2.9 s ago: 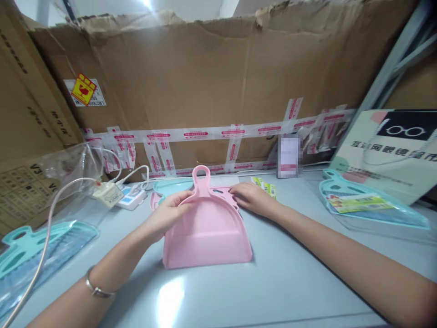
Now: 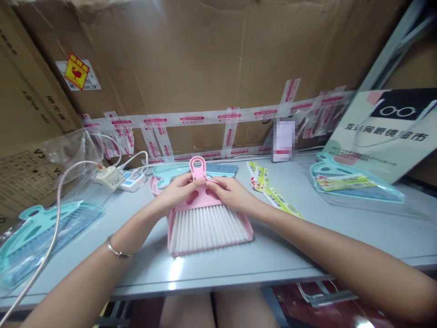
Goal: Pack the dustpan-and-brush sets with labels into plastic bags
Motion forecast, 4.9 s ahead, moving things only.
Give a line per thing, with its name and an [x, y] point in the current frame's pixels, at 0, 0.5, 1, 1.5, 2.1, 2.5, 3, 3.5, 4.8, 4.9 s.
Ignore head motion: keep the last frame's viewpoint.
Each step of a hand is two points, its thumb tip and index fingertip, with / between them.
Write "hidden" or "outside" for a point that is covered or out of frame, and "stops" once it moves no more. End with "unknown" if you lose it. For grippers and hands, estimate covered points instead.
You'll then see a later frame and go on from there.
pink dustpan: [208, 214] [201, 194] [197, 193] [191, 183] [196, 184] [195, 180] [205, 183] [210, 184] [265, 226] [261, 241]
pink brush with white bristles: [206, 207] [198, 185] [194, 184] [191, 177] [196, 177] [195, 172] [203, 177] [207, 180] [259, 216] [255, 231]
green and yellow paper label: [282, 203] [282, 203] [286, 211] hidden [205, 188] [204, 180] [214, 182] [216, 186] [274, 231] [268, 243]
clear plastic bag: [74, 153] [74, 153] [74, 153] [74, 153] [74, 153] [74, 153] [74, 153] [74, 153] [201, 200] [209, 200]
left hand: [206, 182]/[206, 187] [191, 172]/[189, 170] [188, 171]/[186, 168] [185, 166]/[185, 170] [205, 187]/[199, 171] [203, 185]/[197, 168] [209, 191]/[200, 170] [137, 143]/[142, 144] [187, 186]/[190, 189] [191, 188]/[193, 188]
right hand: [206, 183]/[210, 195] [258, 170]/[263, 167] [273, 200]/[275, 190] [222, 180]/[224, 177] [213, 175]/[215, 171] [224, 168]/[244, 167] [217, 178]/[216, 171] [217, 177]/[218, 171] [271, 215]/[262, 212] [264, 226]/[256, 221]

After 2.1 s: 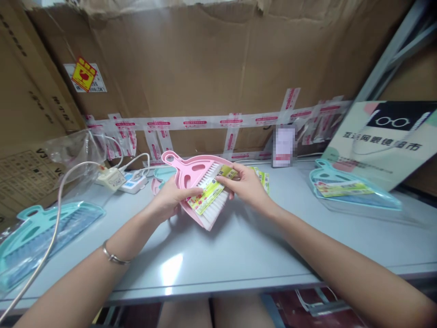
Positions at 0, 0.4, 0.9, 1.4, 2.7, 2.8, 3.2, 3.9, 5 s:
pink dustpan: [199, 187] [199, 183] [208, 186] [213, 188] [267, 230] [263, 245] [239, 254] [226, 237] [223, 224]
pink brush with white bristles: [199, 179] [199, 175] [206, 180] [209, 183] [262, 220] [257, 235] [232, 241] [221, 226] [216, 216]
green and yellow paper label: [212, 190] [212, 184] [221, 186] [222, 189] [280, 235] [274, 246] [246, 253] [229, 243] [232, 252]
clear plastic bag: [76, 153] [76, 153] [76, 153] [76, 153] [204, 203] [211, 203] [202, 198] [198, 216] [212, 217]
left hand: [209, 190]/[202, 174] [207, 188]/[200, 171] [213, 194]/[203, 173] [142, 145]/[146, 146] [190, 189]/[193, 191] [194, 191]/[195, 191] [214, 209]/[214, 207] [183, 219]/[185, 200] [215, 254]/[183, 219]
right hand: [216, 178]/[218, 174] [227, 172]/[246, 171] [220, 182]/[219, 175] [220, 180]/[220, 175] [273, 219]/[264, 216] [267, 230]/[258, 225] [245, 234]/[239, 225] [232, 230]/[229, 223] [230, 233]/[232, 218]

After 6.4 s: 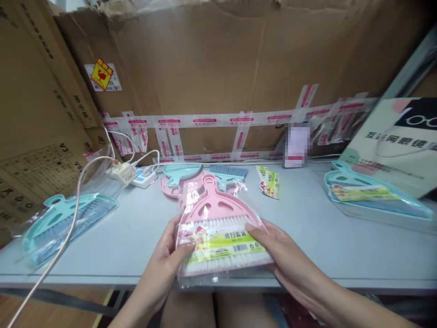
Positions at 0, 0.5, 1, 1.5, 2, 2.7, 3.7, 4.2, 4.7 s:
pink dustpan: [220, 230] [220, 227] [223, 220] [219, 219] [215, 173] [212, 171] [291, 147] [329, 166] [358, 179]
pink brush with white bristles: [217, 219] [220, 218] [222, 210] [218, 210] [213, 166] [212, 170] [290, 145] [327, 162] [355, 175]
green and yellow paper label: [222, 244] [220, 235] [221, 221] [218, 224] [215, 179] [214, 185] [285, 157] [329, 172] [359, 183]
clear plastic bag: [217, 232] [219, 233] [221, 236] [219, 224] [217, 175] [214, 175] [290, 151] [328, 171] [358, 185]
left hand: [196, 235]/[186, 210] [195, 246]/[184, 216] [195, 304]/[186, 224] [192, 247]/[193, 245] [190, 204]/[189, 208] [203, 187]/[198, 178] [193, 180]/[195, 184] [191, 190]/[190, 193] [178, 188]/[175, 186]
right hand: [242, 224]/[236, 218] [257, 249]/[244, 221] [253, 234]/[252, 236] [256, 243]/[256, 238] [243, 188]/[254, 166] [235, 181]/[232, 182] [332, 160]/[331, 171] unknown

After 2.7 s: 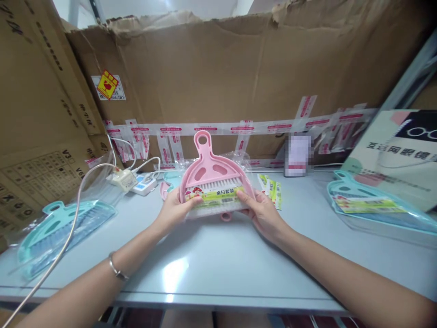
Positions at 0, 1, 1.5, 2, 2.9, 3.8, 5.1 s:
pink dustpan: [213, 180] [289, 163] [330, 180] [361, 193] stops
pink brush with white bristles: [212, 179] [289, 161] [329, 177] [358, 189] stops
green and yellow paper label: [215, 195] [285, 176] [332, 190] [365, 200] stops
clear plastic bag: [214, 185] [284, 167] [329, 185] [361, 199] stops
teal dustpan: [172, 178] [172, 178] [172, 178] [180, 179] [175, 168] [204, 185] [208, 188]
teal brush with blue bristles: [226, 184] [226, 184] [226, 184] [226, 184] [226, 184] hidden [212, 190]
left hand: [204, 196]/[199, 186] [193, 190]/[196, 193] [191, 200]/[190, 202] [178, 196]/[175, 194] [155, 140]/[142, 133] [195, 177]/[194, 174] [200, 173]/[202, 175]
right hand: [236, 192]/[232, 191] [334, 172]/[334, 182] unknown

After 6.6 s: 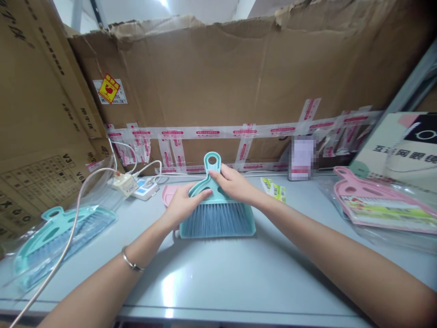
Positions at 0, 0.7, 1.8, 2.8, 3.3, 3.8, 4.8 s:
teal dustpan: [217, 207] [214, 206] [209, 188] [209, 183] [209, 184] [211, 185] [230, 201]
teal brush with blue bristles: [216, 203] [213, 200] [207, 182] [207, 178] [207, 178] [208, 178] [227, 194]
green and yellow paper label: [274, 190] [275, 195] [217, 196] [213, 184] [212, 187] [214, 185] [235, 198]
left hand: [212, 190]/[211, 192] [209, 188]/[208, 190] [212, 187]/[205, 176] [207, 186]/[197, 175] [208, 186]/[199, 175] [209, 186]/[200, 170] unknown
right hand: [208, 171]/[213, 177] [275, 192]/[285, 186] [218, 188]/[231, 178] unknown

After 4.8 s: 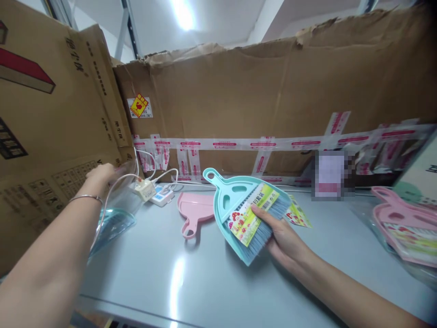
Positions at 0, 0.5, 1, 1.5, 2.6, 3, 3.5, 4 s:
teal dustpan: [247, 215] [262, 214] [255, 224] [245, 219] [236, 207] [234, 209] [229, 206] [231, 196]
teal brush with blue bristles: [244, 208] [258, 205] [252, 216] [245, 209] [233, 200] [231, 201] [227, 199] [230, 191]
green and yellow paper label: [253, 214] [274, 214] [259, 222] [262, 222] [236, 213] [234, 210] [228, 205] [230, 195]
clear plastic bag: hidden [193, 161] [222, 186] [231, 194] [227, 196] [229, 202] [230, 207] [232, 205]
right hand: [250, 205]/[250, 198] [267, 202]/[262, 195] [255, 215]/[254, 210] [256, 216]/[255, 209] [251, 205]/[253, 205] [252, 203]/[251, 202] [251, 212]/[253, 210] [254, 206]/[257, 220]

